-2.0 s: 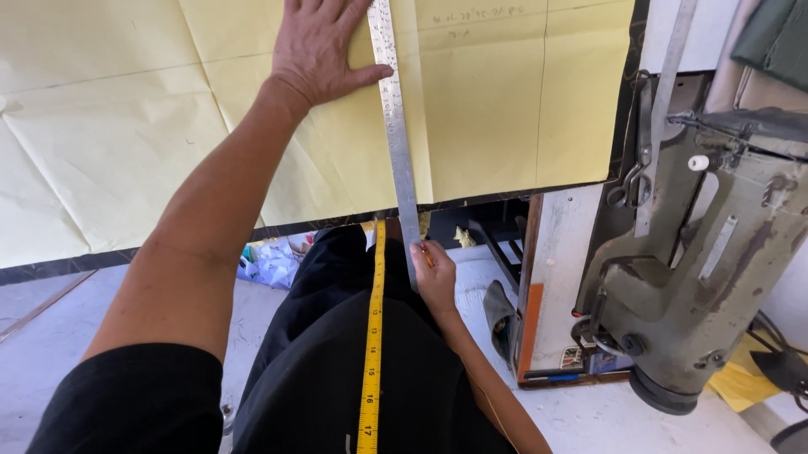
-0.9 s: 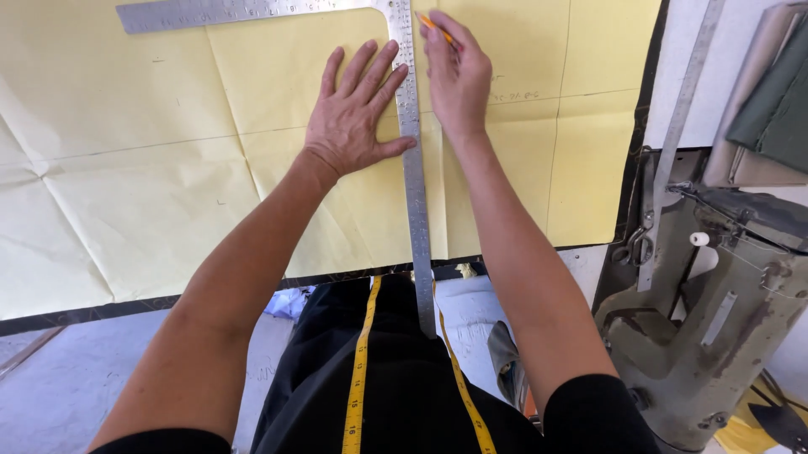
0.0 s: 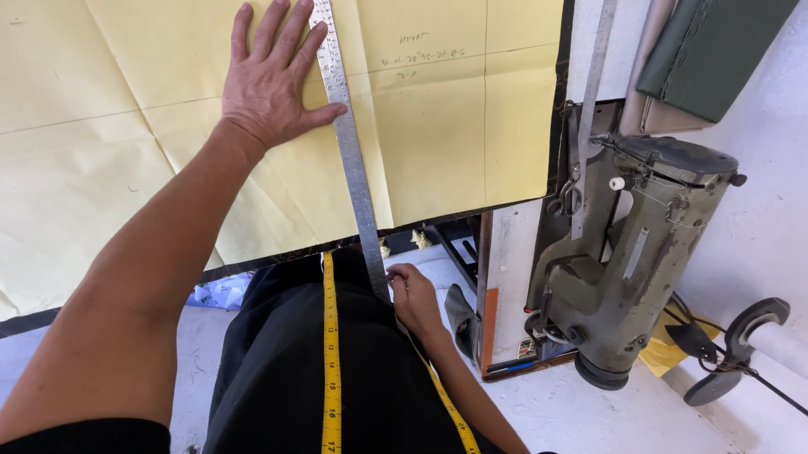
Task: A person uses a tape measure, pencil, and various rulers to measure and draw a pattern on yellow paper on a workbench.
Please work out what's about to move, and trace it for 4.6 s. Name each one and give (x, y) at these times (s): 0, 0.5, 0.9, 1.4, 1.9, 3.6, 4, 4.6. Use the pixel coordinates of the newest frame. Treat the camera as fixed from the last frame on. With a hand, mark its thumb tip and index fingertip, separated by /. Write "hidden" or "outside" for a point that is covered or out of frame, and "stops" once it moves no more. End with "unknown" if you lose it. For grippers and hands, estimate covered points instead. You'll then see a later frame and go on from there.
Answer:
metal L-shaped square ruler: (345, 124) (347, 123) (348, 122) (348, 123) (347, 117) (336, 101) stops
orange pencil: (390, 276) hidden hidden hidden hidden hidden hidden outside
right hand: (398, 277)/(387, 274) (379, 254)/(367, 266) (379, 248)/(368, 266) (381, 240)/(367, 261) (380, 247)/(367, 267) outside unknown

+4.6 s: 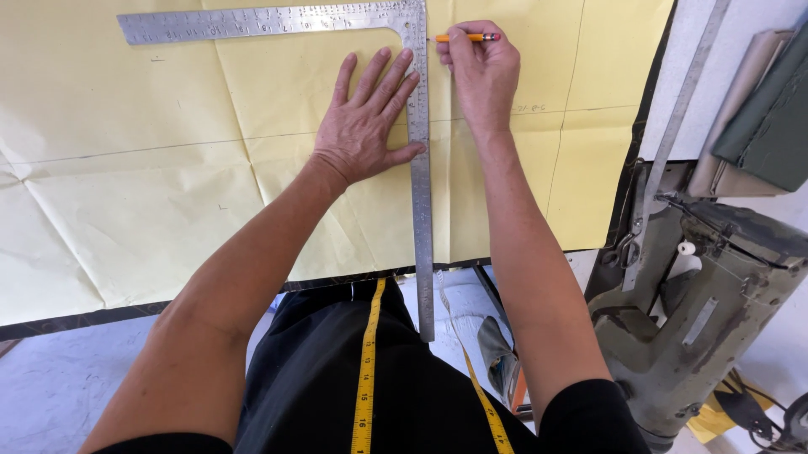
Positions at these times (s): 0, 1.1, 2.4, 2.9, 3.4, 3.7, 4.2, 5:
metal L-shaped square ruler: (419, 151) (390, 135) (205, 206) (194, 205) (193, 209) (196, 198) (117, 218) outside
orange pencil: (465, 38) (398, 319) hidden (223, 172) hidden hidden hidden hidden
left hand: (426, 148)/(418, 71) (261, 215)/(236, 182) (202, 190)/(175, 111) (193, 196)/(165, 110) (192, 198)/(165, 113) (195, 192)/(165, 112) (93, 241)/(61, 158) outside
right hand: (453, 30)/(447, 32) (386, 308)/(400, 302) (304, 328)/(305, 316) (223, 162)/(205, 147) unknown

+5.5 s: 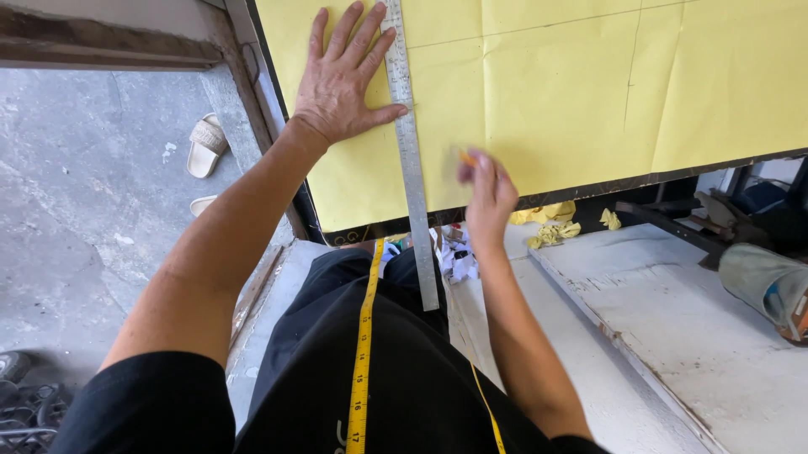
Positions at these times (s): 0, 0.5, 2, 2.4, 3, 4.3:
metal L-shaped square ruler: (405, 122) (404, 123) (372, 136) (370, 139) (373, 138) (500, 108)
orange pencil: (468, 160) hidden (435, 136) hidden hidden hidden
left hand: (411, 109)/(393, 25) (411, 108)/(390, 27) (375, 125)/(357, 44) (374, 128)/(356, 46) (375, 129)/(355, 43) (520, 109)/(509, 117)

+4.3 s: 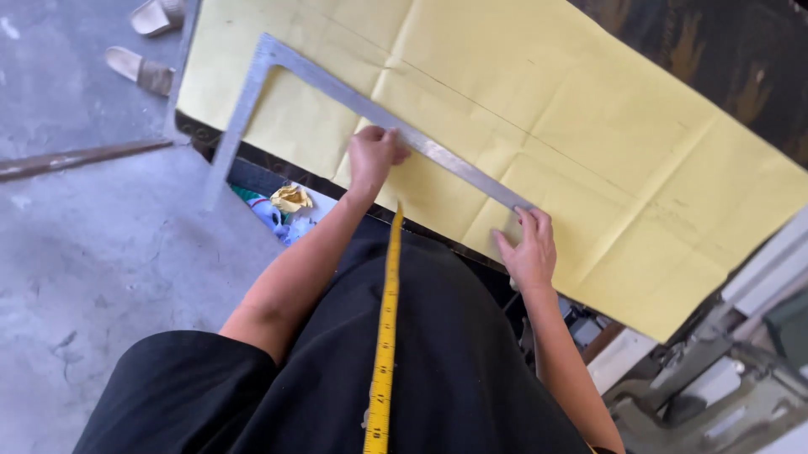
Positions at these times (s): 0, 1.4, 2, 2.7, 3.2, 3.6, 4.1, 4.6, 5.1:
metal L-shaped square ruler: (385, 121) (416, 146) (401, 135) (401, 133) (404, 140) (400, 137) (403, 137) (400, 134) (394, 126)
orange pencil: hidden hidden hidden hidden (502, 124) (463, 104) (413, 78) (370, 91) (522, 129)
left hand: (397, 131)/(392, 136) (363, 111)/(316, 85) (370, 108)/(312, 76) (373, 109)/(315, 77) (388, 122)/(318, 82) (387, 121)/(321, 86) (389, 122)/(324, 82) (387, 121)/(324, 86) (388, 117)/(322, 72)
right hand: (501, 233)/(520, 214) (530, 221)/(538, 209) (531, 223)/(540, 214) (529, 224)/(539, 212) (515, 119)/(509, 120) (405, 67)/(402, 69) (420, 81)/(418, 77) (379, 95)/(387, 103) (535, 133)/(533, 129)

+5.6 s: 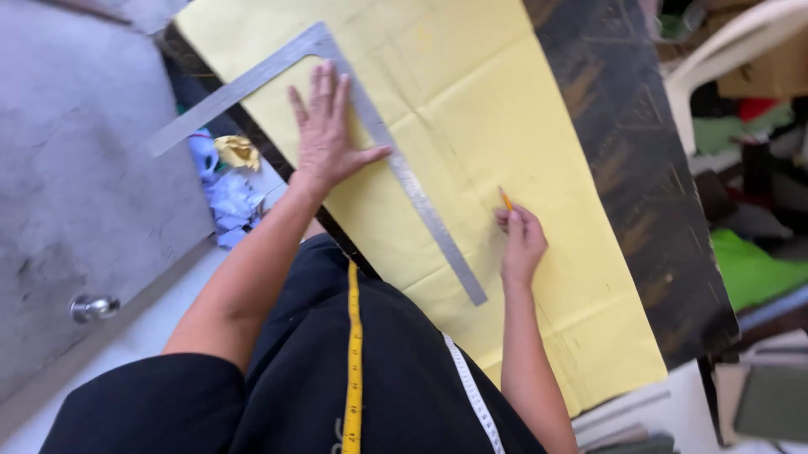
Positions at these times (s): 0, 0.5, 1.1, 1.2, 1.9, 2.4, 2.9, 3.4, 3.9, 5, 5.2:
metal L-shaped square ruler: (396, 161) (401, 150) (396, 148) (398, 150) (454, 147) (491, 129) (492, 116) (492, 114) (491, 129) (496, 115) (497, 115)
orange pencil: (508, 202) (460, 139) (438, 143) (434, 143) (516, 239) (573, 239) (580, 246) (579, 244) (570, 249) (581, 248) (580, 248)
left hand: (394, 151)/(346, 72) (400, 142)/(347, 71) (397, 141)/(344, 73) (396, 142)/(345, 73) (451, 138)/(425, 69) (463, 87)/(441, 36) (473, 75)/(436, 17) (464, 74)/(428, 9) (455, 77)/(427, 10) (475, 86)/(437, 7) (477, 85)/(440, 7)
right hand: (515, 215)/(512, 208) (469, 149)/(467, 141) (409, 97)/(406, 111) (449, 147)/(441, 142) (496, 243)/(513, 237) (548, 232)/(570, 231) (559, 234)/(579, 238) (558, 232)/(584, 235) (550, 235)/(576, 240) (560, 237)/(584, 239) (560, 237)/(583, 239)

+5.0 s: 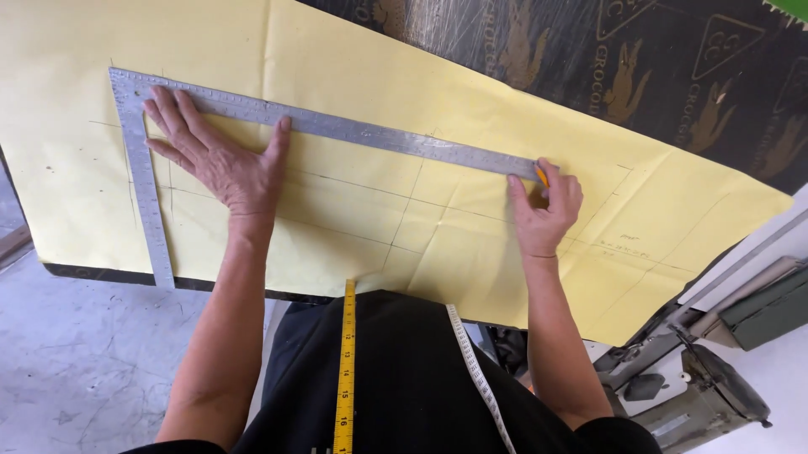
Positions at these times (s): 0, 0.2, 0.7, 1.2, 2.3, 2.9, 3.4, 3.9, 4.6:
metal L-shaped square ruler: (331, 127) (331, 127) (334, 126) (374, 142) (299, 133) (236, 126) (301, 138) (314, 194) (438, 237)
orange pencil: (542, 175) (541, 175) (540, 170) (211, 84) (448, 122) (181, 106) (259, 102) (445, 243) (620, 365)
left hand: (287, 116)/(174, 90) (287, 115)/(176, 90) (293, 117)/(171, 91) (291, 122)/(178, 98) (271, 117)/(154, 86) (259, 124)/(152, 92) (296, 124)/(203, 70) (275, 182)/(259, 156) (407, 259)/(385, 231)
right hand: (512, 176)/(540, 163) (512, 176)/(540, 162) (516, 174)/(542, 159) (211, 83)/(208, 86) (459, 128)/(450, 115) (180, 107)/(172, 100) (265, 105)/(269, 103) (430, 251)/(440, 241) (612, 364)/(626, 363)

